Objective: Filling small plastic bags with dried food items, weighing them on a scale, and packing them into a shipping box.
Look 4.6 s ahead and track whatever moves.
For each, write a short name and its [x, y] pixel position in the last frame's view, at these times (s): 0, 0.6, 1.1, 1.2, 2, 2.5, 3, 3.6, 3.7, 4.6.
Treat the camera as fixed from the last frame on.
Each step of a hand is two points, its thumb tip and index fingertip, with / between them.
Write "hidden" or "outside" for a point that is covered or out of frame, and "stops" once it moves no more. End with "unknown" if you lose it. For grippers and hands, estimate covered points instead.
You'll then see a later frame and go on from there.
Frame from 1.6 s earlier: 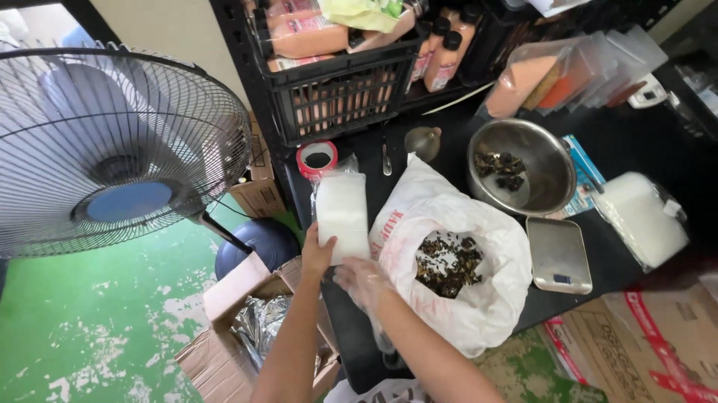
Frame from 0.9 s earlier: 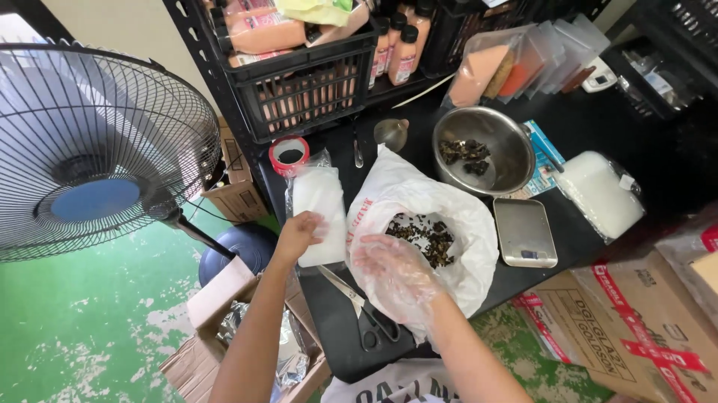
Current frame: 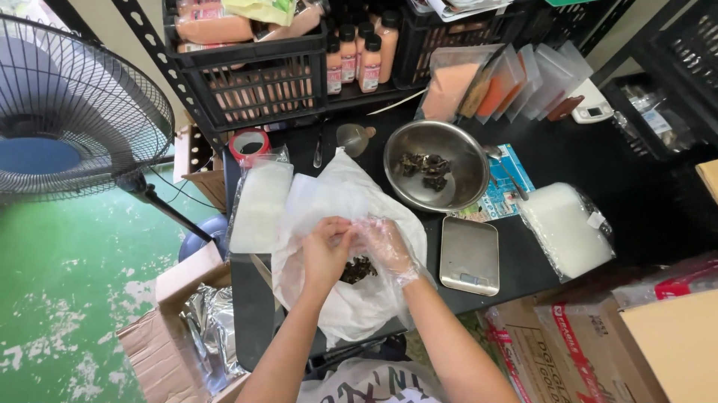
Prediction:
single translucent plastic pouch: [325, 204] [341, 190] [342, 178] [346, 178] [388, 207] [396, 211] [384, 211] [384, 171] [376, 173] [388, 252]
left hand: [352, 232]/[350, 229] [359, 230]/[357, 224] [364, 201]/[360, 201] [372, 209]/[371, 206] [355, 200]/[347, 191] [366, 198]/[365, 201] [417, 248]/[443, 199] [405, 171]/[382, 127] [399, 175]/[368, 131] [376, 201]/[412, 191]
right hand: [344, 222]/[343, 231] [369, 229]/[374, 230] [373, 216]/[372, 211] [388, 214]/[376, 208] [418, 244]/[417, 235] [417, 240]/[413, 223] [419, 227]/[415, 209] [429, 168]/[441, 149] [434, 169]/[439, 157] [441, 163]/[432, 141]

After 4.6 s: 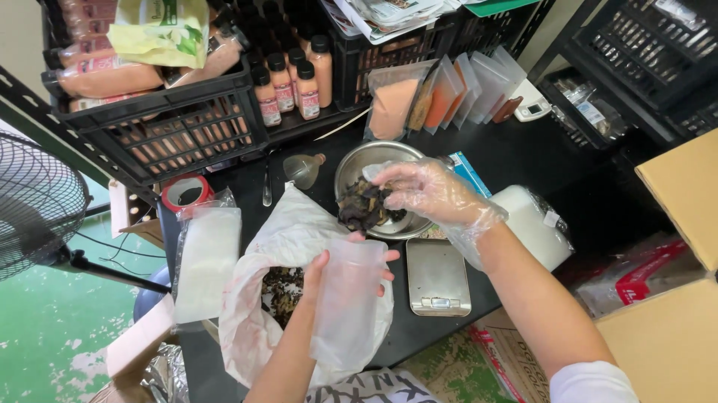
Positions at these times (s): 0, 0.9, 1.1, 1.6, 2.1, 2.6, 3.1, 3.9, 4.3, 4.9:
single translucent plastic pouch: [348, 300] [297, 299] [310, 290] stops
dark clump of dried food: [367, 205] [358, 218] [321, 258] [193, 276] [201, 273] [332, 185] [391, 163] [380, 176] stops
black-handled scissors: [212, 330] [212, 330] [212, 330] [212, 330] [207, 398] [355, 293] [424, 226] [417, 217] [415, 221] [422, 213]
left hand: [324, 252]/[361, 236] [361, 306]/[330, 246] [329, 272]/[300, 227] [205, 289]/[180, 265] [190, 282]/[187, 247] [317, 183]/[309, 167] [382, 160]/[374, 152] [372, 163]/[366, 170] [381, 164]/[372, 172] [375, 163]/[374, 179]
right hand: [385, 206]/[373, 183] [375, 212]/[366, 201] [333, 243]/[322, 237] [255, 387]/[245, 364] outside/[234, 385] [365, 333]/[350, 328] [414, 268]/[400, 261] [399, 259]/[409, 265] [396, 257]/[394, 261] [402, 251]/[409, 257]

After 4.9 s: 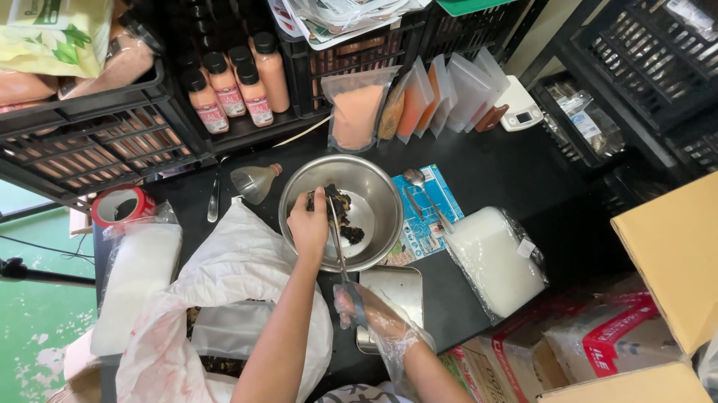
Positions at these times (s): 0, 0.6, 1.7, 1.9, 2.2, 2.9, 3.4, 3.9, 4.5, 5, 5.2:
dark clump of dried food: [330, 204] [333, 211] [323, 199] [343, 203] [363, 212] [351, 211] [353, 215] [353, 217] [349, 200] [341, 206] [340, 206]
black-handled scissors: [343, 269] [347, 271] [435, 264] [439, 252] [448, 261] stops
left hand: [318, 188]/[320, 205] [325, 201]/[324, 205] [312, 176]/[314, 185] [331, 182]/[331, 188] [361, 196]/[358, 191] [358, 202]/[356, 194] [354, 196]/[355, 196] [354, 200]/[351, 203] [350, 191]/[354, 191] [335, 195]/[338, 193] [334, 193]/[336, 189]
right hand: [335, 298]/[346, 303] [344, 304]/[352, 308] [423, 306]/[435, 297] [435, 283]/[449, 279] [390, 209]/[401, 199] [366, 190]/[363, 196] [353, 189]/[349, 193] [353, 193]/[350, 200] [362, 191]/[361, 185] [344, 192]/[354, 191] [346, 187]/[349, 195]

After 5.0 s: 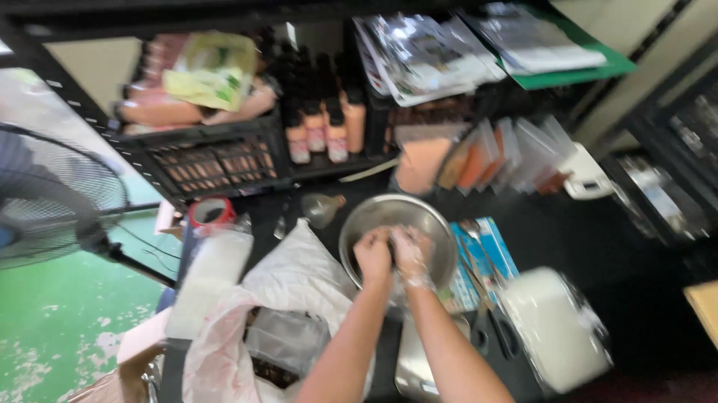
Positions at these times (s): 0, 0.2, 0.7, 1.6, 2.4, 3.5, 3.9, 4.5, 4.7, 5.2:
dark clump of dried food: [390, 241] [391, 239] [400, 230] [402, 229] [411, 235] [392, 241] [391, 249] [407, 253] [406, 250] [404, 260]
left hand: [387, 229]/[390, 227] [387, 226]/[389, 223] [396, 246]/[401, 215] [414, 252]/[390, 200] [416, 247]/[408, 225] [402, 224]/[399, 233] [384, 217]/[384, 230] [400, 228]/[396, 242] [403, 230]/[401, 250] [397, 237]/[397, 250]
right hand: [395, 228]/[404, 229] [398, 223]/[400, 231] [411, 215]/[411, 215] [408, 235]/[414, 214] [414, 235]/[416, 233] [393, 247]/[400, 253] [393, 252]/[394, 253] [409, 264]/[418, 243] [413, 234]/[408, 242] [400, 237]/[398, 251]

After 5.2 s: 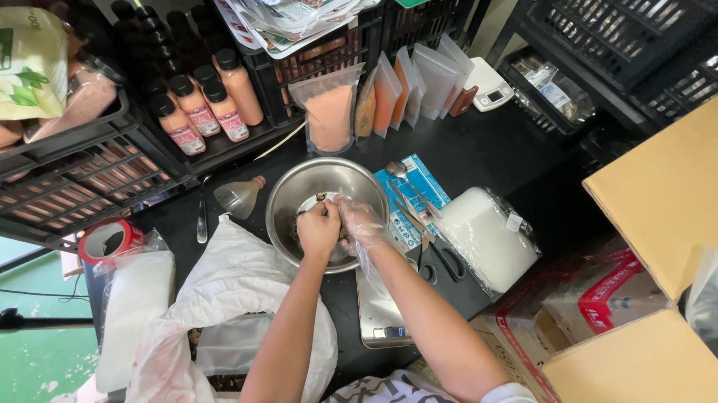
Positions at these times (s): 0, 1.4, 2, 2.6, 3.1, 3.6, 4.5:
dark clump of dried food: [340, 225] [333, 223] [344, 225] [332, 233] [306, 224] [305, 225] [317, 213]
left hand: [327, 203]/[332, 217] [316, 193]/[320, 205] [327, 203]/[321, 220] [321, 208]/[323, 211] [295, 211]/[297, 210] [278, 248]/[282, 242] [322, 226]/[302, 207]
right hand: [329, 203]/[333, 217] [326, 201]/[329, 209] [342, 213]/[345, 213] [334, 219]/[350, 222] [342, 224]/[335, 216] [303, 233]/[301, 214] [319, 217]/[325, 201]

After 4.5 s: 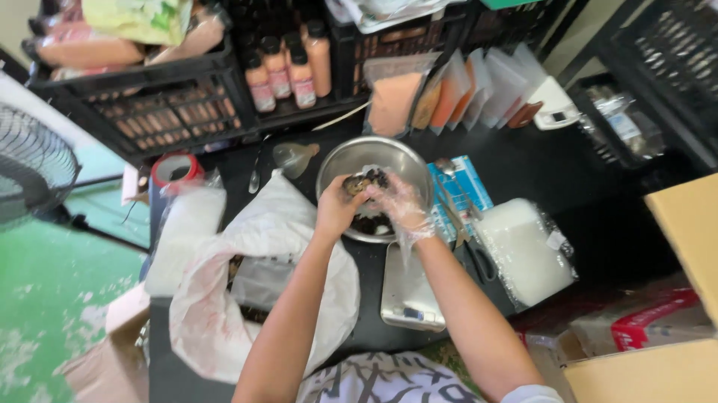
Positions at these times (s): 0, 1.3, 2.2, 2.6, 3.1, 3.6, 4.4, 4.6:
single translucent plastic pouch: [265, 282] [298, 313] [340, 345] [347, 348] [343, 352] [346, 349] [267, 288] [267, 288]
dark clump of dried food: [363, 184] [317, 246] [325, 281] [351, 285] [345, 296] [358, 291] [371, 201] [365, 197]
left hand: [364, 198]/[349, 178] [275, 318]/[304, 259] [310, 316]/[371, 283] [332, 318]/[376, 290] [322, 317]/[377, 288] [348, 327]/[379, 282] [369, 214]/[360, 195] [366, 200]/[361, 186]
right hand: [365, 187]/[372, 176] [324, 261]/[305, 214] [332, 286]/[312, 267] [355, 292]/[324, 274] [354, 294]/[327, 271] [373, 302]/[340, 288] [394, 218]/[395, 181] [450, 231]/[459, 234]

